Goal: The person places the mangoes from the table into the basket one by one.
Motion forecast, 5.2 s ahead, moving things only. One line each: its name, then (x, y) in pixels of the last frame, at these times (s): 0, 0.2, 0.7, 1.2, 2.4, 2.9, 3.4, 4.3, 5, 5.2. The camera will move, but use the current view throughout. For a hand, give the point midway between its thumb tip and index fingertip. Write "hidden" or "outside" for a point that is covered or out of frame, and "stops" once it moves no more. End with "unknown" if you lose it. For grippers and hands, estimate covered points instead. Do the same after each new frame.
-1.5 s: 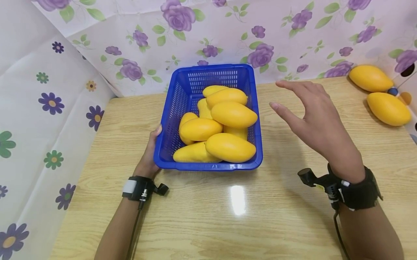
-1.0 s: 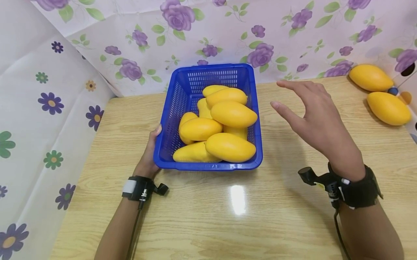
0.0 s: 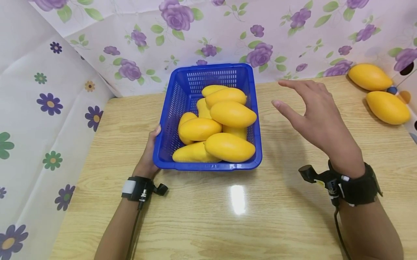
right hand: (274, 94) (274, 94) (275, 93) (277, 92) (287, 87) (294, 83) (301, 81) (314, 81) (331, 79) (334, 80)

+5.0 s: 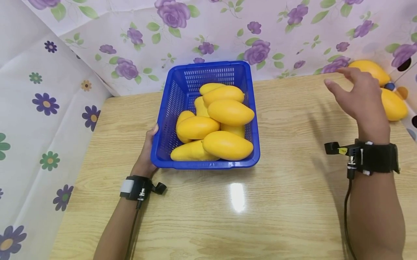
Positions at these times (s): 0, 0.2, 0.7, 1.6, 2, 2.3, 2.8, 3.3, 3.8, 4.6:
yellow mango: (392, 105) (392, 105) (392, 105) (392, 105) (392, 105) (392, 105) (379, 96) (377, 95) (369, 96) (367, 96)
right hand: (328, 76) (331, 77) (340, 78) (368, 79) (375, 80) (376, 83) (373, 88) (370, 92) (361, 96) (360, 96)

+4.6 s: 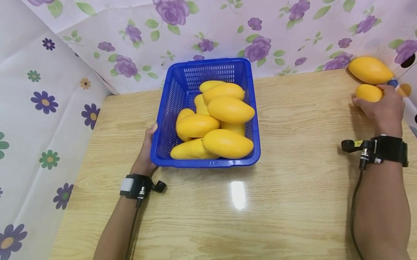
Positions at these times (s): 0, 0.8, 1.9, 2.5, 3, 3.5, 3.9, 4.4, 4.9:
yellow mango: (370, 94) (370, 91) (368, 85) (369, 83) (367, 79) (367, 76) (366, 73) (363, 71) (364, 70)
right hand: (362, 93) (360, 90) (358, 83) (359, 81) (356, 77) (355, 74) (353, 72) (349, 70) (353, 68)

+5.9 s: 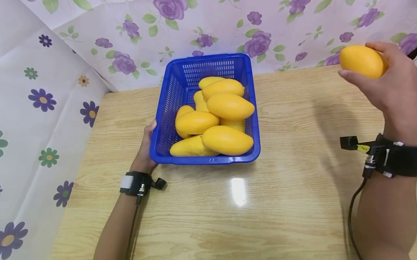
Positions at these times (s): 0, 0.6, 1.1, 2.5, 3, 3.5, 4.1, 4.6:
yellow mango: (363, 62) (358, 62) (353, 62) (332, 68) (319, 72) (307, 78) (285, 88) (275, 94)
right hand: (352, 59) (346, 59) (340, 60) (319, 65) (307, 70) (295, 75) (275, 86) (265, 94)

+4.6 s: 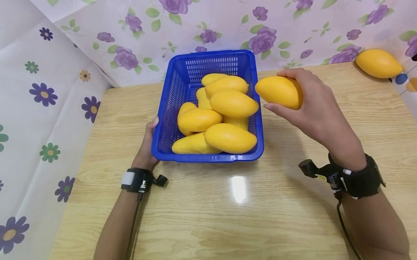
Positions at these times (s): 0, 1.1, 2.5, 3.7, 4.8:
yellow mango: (280, 92) (238, 117) (227, 109) stops
right hand: (270, 92) (230, 114) (222, 105) unknown

